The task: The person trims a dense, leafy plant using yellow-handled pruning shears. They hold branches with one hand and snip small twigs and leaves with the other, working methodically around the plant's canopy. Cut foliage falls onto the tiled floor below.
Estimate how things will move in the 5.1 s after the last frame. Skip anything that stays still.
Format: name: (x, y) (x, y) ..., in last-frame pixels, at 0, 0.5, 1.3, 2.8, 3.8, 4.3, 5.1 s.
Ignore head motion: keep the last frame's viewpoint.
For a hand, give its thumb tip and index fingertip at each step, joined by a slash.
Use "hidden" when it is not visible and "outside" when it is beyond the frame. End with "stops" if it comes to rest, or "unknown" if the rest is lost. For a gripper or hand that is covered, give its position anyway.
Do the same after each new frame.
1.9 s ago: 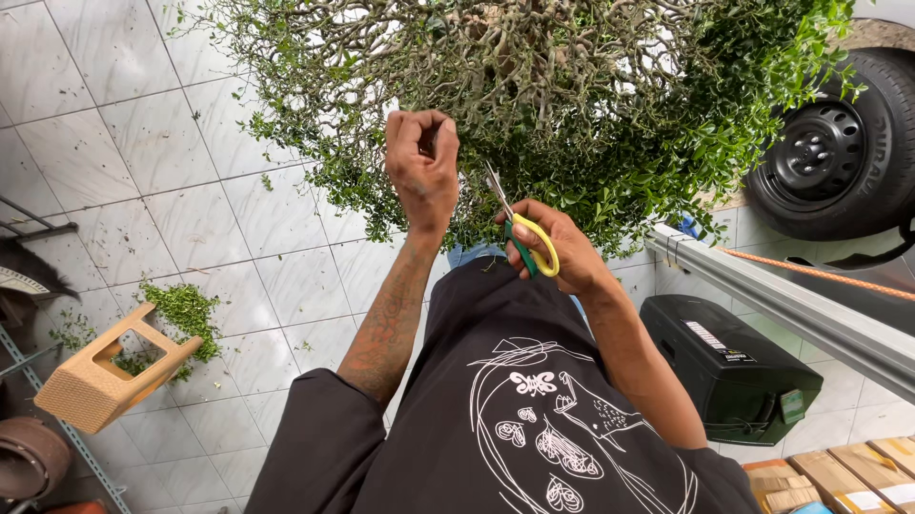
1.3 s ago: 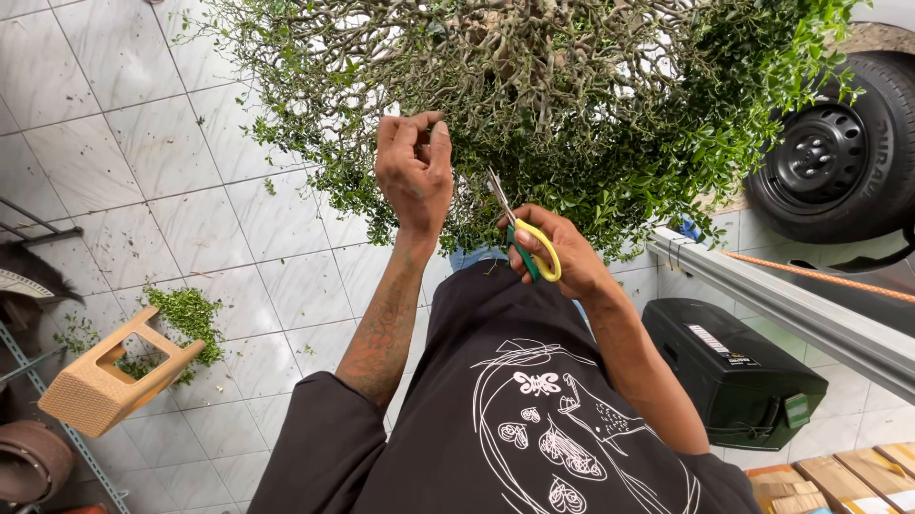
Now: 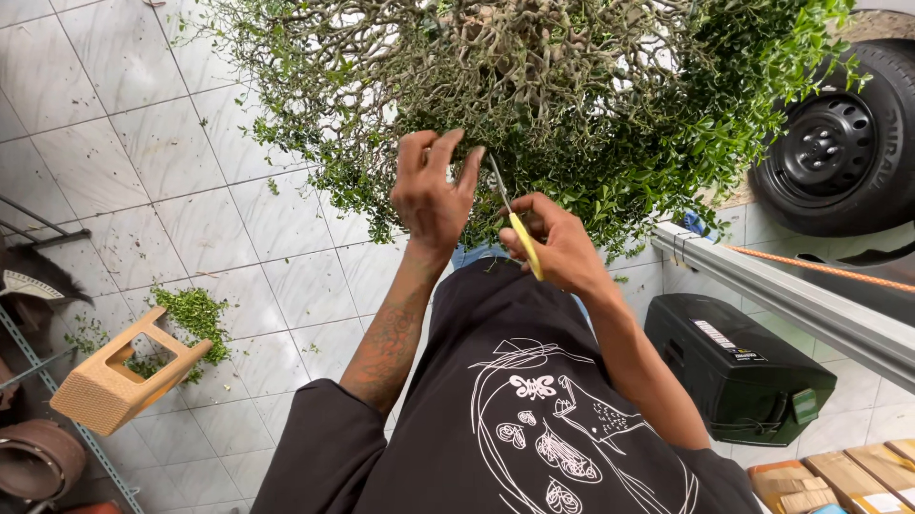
yellow and green handled pruning shears: (518, 226) (505, 213) (513, 199) (502, 200) (496, 203) (504, 213) (500, 197)
left hand: (477, 146)/(459, 139) (449, 145)/(447, 147) (462, 146)/(462, 142) (447, 140)/(444, 128) (444, 134)/(446, 139) (439, 149)/(435, 137) (438, 146)/(441, 149)
right hand: (502, 235)/(502, 212) (490, 210)/(486, 205) (515, 185)/(493, 191) (491, 193)/(480, 189) (479, 205)/(478, 194) (494, 216)/(486, 204) (495, 191)/(476, 195)

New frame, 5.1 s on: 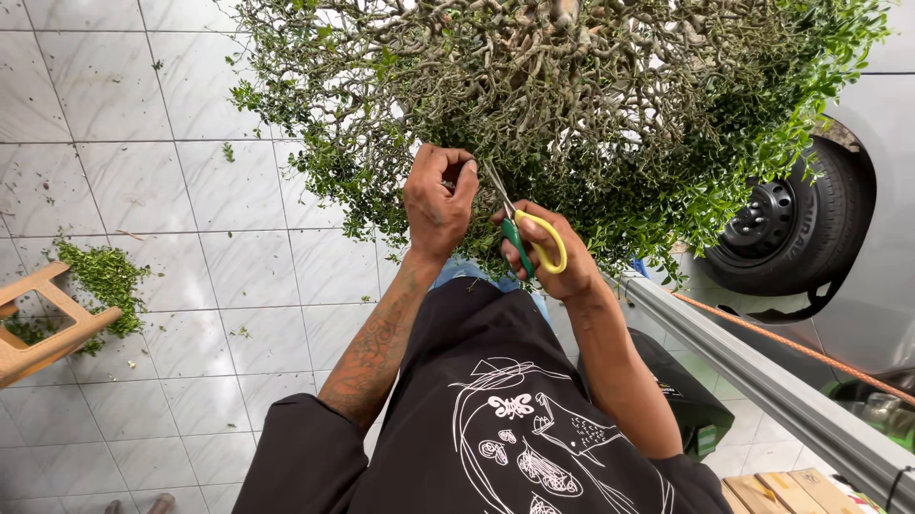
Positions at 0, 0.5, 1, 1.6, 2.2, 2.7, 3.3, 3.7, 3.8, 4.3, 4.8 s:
yellow and green handled pruning shears: (520, 224) (513, 222) (512, 215) (517, 208) (521, 212) (515, 213) (521, 221) (516, 225) (512, 224) (499, 206) (483, 197)
left hand: (468, 162)/(469, 164) (472, 161)/(469, 163) (478, 162)/(474, 162) (473, 161)/(473, 163) (473, 168)/(472, 169) (475, 168)/(473, 169) (471, 147)/(435, 130) (457, 152)/(442, 138) (459, 157)/(440, 141) (449, 153)/(439, 136) (450, 147)/(452, 142)
right hand: (520, 218)/(494, 217) (497, 238)/(513, 209) (512, 231)/(514, 202) (517, 221)/(512, 196) (512, 226)/(522, 200) (508, 225)/(514, 200) (504, 232)/(523, 210) (500, 239)/(510, 214) (497, 240)/(505, 214) (501, 224)/(511, 178) (483, 209)/(500, 176)

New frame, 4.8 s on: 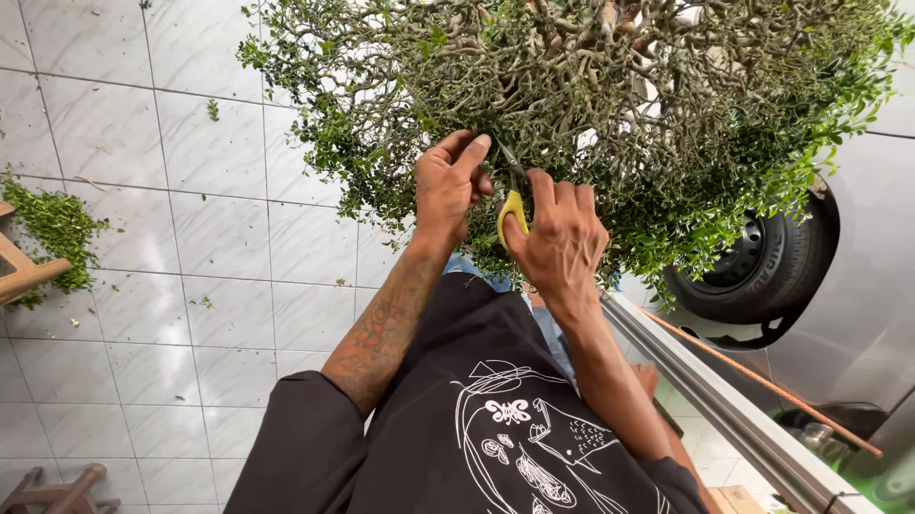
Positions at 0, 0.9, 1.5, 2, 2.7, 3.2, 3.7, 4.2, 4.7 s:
yellow and green handled pruning shears: (513, 197) (516, 194) (522, 198) (531, 186) (516, 191) (518, 193) (513, 177) (506, 196) (516, 203)
left hand: (487, 141)/(487, 136) (491, 139)/(490, 129) (495, 136)/(493, 126) (496, 143)/(494, 129) (487, 145)/(490, 127) (466, 125)/(476, 121) (472, 134)/(474, 130) (466, 128)/(472, 125) (479, 126)/(460, 108)
right hand: (512, 208)/(533, 177) (517, 212)/(532, 175) (527, 217)/(539, 174) (532, 197)/(542, 173) (520, 207)/(530, 171) (522, 212)/(533, 173) (522, 195)/(524, 160) (504, 218)/(510, 181) (502, 221)/(524, 191)

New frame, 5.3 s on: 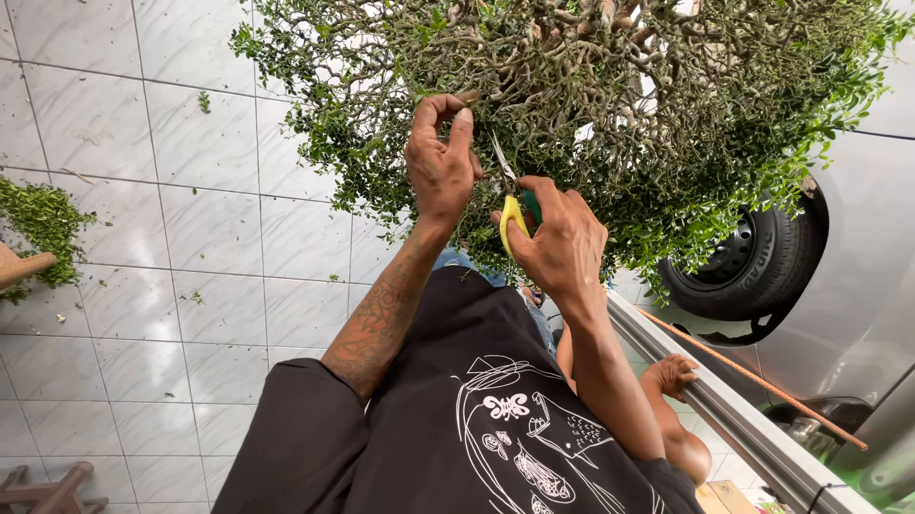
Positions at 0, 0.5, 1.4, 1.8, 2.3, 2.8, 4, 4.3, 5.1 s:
yellow and green handled pruning shears: (513, 198) (522, 197) (518, 202) (508, 195) (501, 185) (497, 196) (503, 201) (498, 199) (539, 227)
left hand: (464, 112)/(465, 116) (437, 106)/(445, 109) (465, 118)/(455, 108) (463, 117)/(459, 109) (463, 118)/(451, 105) (453, 130)/(446, 101) (465, 122)/(439, 93) (464, 127)/(440, 93) (505, 129)/(507, 114)
right hand: (497, 214)/(520, 187) (505, 213)/(529, 187) (502, 218)/(524, 192) (492, 201)/(487, 190) (488, 182)/(480, 180) (485, 199)/(479, 193) (490, 196)/(480, 190) (483, 204)/(479, 189) (521, 236)/(525, 211)

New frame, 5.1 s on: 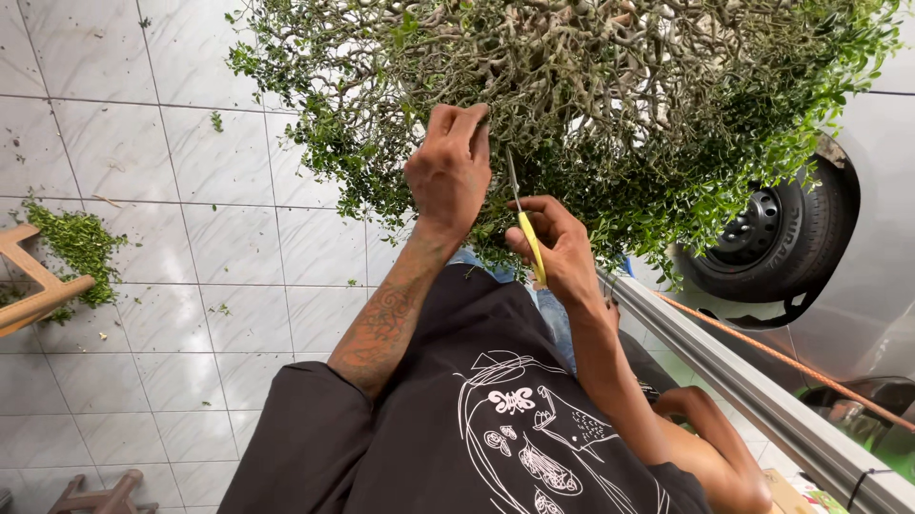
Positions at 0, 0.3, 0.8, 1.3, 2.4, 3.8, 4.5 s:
yellow and green handled pruning shears: (525, 221) (527, 221) (524, 217) (522, 200) (516, 204) (513, 192) (513, 191)
left hand: (483, 125)/(483, 110) (481, 118)/(489, 117) (448, 114)/(454, 135) (481, 145)/(474, 138) (472, 122)/(465, 120) (473, 122)/(470, 128) (478, 118)/(476, 112)
right hand: (506, 232)/(511, 206) (511, 231)/(515, 205) (508, 227)/(520, 200) (504, 215)/(525, 186) (499, 219)/(519, 190) (505, 206)/(520, 177) (492, 205)/(518, 179)

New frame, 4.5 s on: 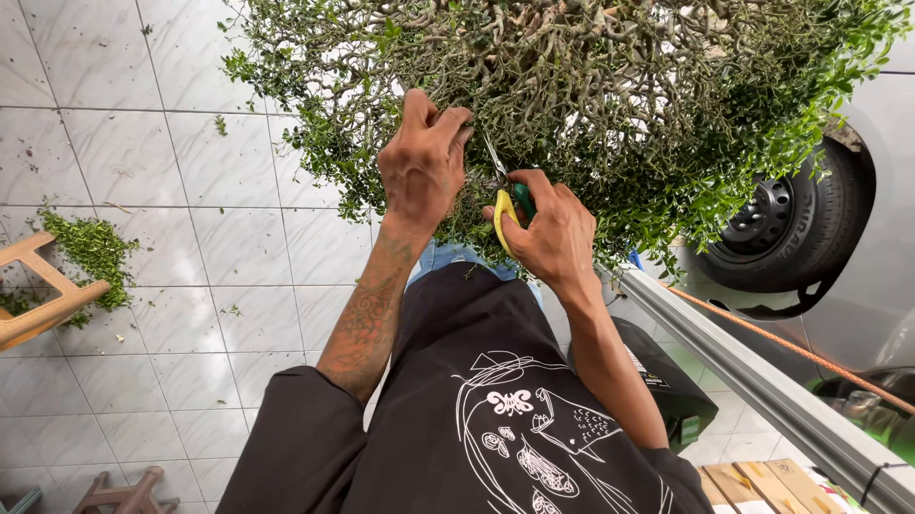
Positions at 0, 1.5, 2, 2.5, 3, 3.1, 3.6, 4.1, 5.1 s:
yellow and green handled pruning shears: (506, 194) (514, 198) (509, 202) (507, 201) (497, 189) (494, 185) (486, 180) (489, 188) (506, 201)
left hand: (467, 121)/(464, 116) (472, 130)/(467, 126) (460, 126)/(450, 123) (454, 121)/(452, 125) (420, 119)/(422, 138) (434, 128)/(433, 140) (443, 127)/(440, 127) (451, 125)/(452, 126) (464, 138)/(463, 131)
right hand: (485, 209)/(511, 181) (493, 211)/(517, 185) (502, 213)/(523, 184) (502, 214)/(519, 182) (503, 208)/(507, 171) (497, 207)/(505, 171) (492, 196)/(497, 166) (493, 207)/(503, 178) (506, 221)/(511, 188)

